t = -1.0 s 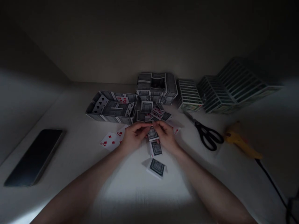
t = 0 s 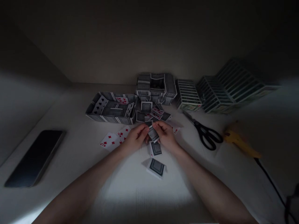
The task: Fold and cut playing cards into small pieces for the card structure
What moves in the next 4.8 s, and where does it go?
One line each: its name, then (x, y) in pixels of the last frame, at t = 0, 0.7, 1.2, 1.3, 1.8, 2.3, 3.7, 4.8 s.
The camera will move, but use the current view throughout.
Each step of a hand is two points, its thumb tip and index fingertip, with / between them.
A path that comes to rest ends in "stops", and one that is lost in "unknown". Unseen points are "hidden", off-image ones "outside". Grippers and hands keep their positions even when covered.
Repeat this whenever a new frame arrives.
folded playing card with dark patterned back: (153, 134) (153, 136) (148, 133) (148, 134) (146, 130) (148, 133) (148, 135) (145, 134)
left hand: (150, 129)/(148, 136) (150, 131)/(144, 138) (145, 126)/(145, 131) (145, 125)/(143, 131) (143, 124)/(144, 129) (147, 128)/(147, 129) (147, 128)/(148, 129) (144, 127)/(145, 128)
right hand: (153, 124)/(153, 131) (152, 126)/(152, 132) (153, 126)/(154, 133) (152, 127)/(154, 134) (152, 127)/(152, 133) (152, 127)/(150, 125) (151, 128)/(148, 127) (150, 129)/(145, 127)

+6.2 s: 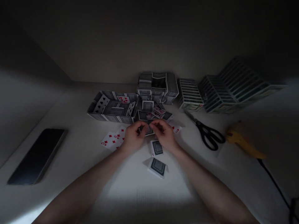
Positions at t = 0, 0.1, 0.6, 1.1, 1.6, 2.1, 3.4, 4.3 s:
folded playing card with dark patterned back: (149, 131) (149, 131) (149, 132) (150, 133) (151, 133) (149, 135) (150, 119) (151, 122)
red diamonds playing card with dark patterned back: (121, 134) (121, 134) (121, 134) (121, 134) (121, 134) (121, 134) (121, 134) (128, 139)
left hand: (147, 127)/(148, 128) (148, 127)/(149, 129) (149, 126)/(146, 130) (148, 127)/(146, 133) (147, 127)/(146, 133) (148, 126)/(144, 133) (152, 136)/(146, 144) (132, 143)/(127, 130)
right hand: (152, 126)/(151, 125) (152, 127)/(152, 127) (151, 127)/(153, 128) (151, 127)/(153, 132) (151, 127)/(152, 132) (150, 130)/(151, 134) (161, 117)/(160, 121) (155, 122)/(154, 130)

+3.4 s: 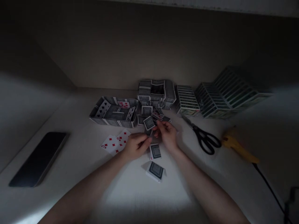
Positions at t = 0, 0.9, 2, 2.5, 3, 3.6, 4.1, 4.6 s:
red diamonds playing card with dark patterned back: (123, 138) (128, 142) (134, 145) (142, 137) stops
left hand: (151, 140)/(145, 148) (131, 147)/(127, 134) (134, 141)/(135, 131) (140, 129)/(141, 131) (143, 134)/(140, 135) (143, 137)/(146, 135) (145, 137)/(141, 132) (144, 134)/(140, 134)
right hand: (159, 121)/(158, 125) (153, 126)/(153, 134) (152, 128)/(151, 135) (148, 142)/(143, 130) (145, 144)/(143, 133) (142, 143)/(146, 133) (142, 143)/(145, 133) (145, 138)/(146, 133)

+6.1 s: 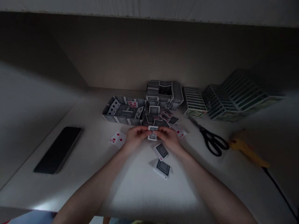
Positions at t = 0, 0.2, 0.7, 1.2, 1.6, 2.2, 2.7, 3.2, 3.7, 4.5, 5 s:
left hand: (152, 132)/(151, 130) (152, 132)/(151, 128) (157, 142)/(154, 124) (158, 145)/(153, 126) (158, 146)/(153, 127) (158, 146)/(153, 127) (156, 145)/(153, 128) stops

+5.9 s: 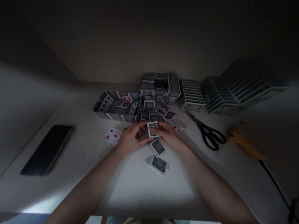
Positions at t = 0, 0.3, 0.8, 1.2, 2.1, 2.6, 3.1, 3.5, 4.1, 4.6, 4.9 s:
right hand: (151, 129)/(151, 129) (151, 129)/(151, 128) (151, 129)/(151, 128) (151, 128)/(151, 128) (153, 126)/(152, 129) (153, 127)/(153, 130) (153, 127)/(152, 128) (153, 126)/(153, 129) (153, 126)/(153, 129) (156, 122)/(156, 129) (156, 123)/(154, 129)

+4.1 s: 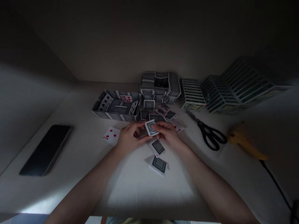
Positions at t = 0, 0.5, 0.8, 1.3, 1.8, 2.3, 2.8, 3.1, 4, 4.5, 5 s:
right hand: (153, 126)/(153, 129) (156, 122)/(156, 129) (156, 123)/(154, 129) (155, 122)/(155, 129) (155, 123)/(154, 129) (155, 123)/(154, 129) (157, 126)/(155, 114) (157, 128)/(151, 124) (151, 128)/(154, 132) (152, 128)/(153, 131) (152, 128)/(150, 128)

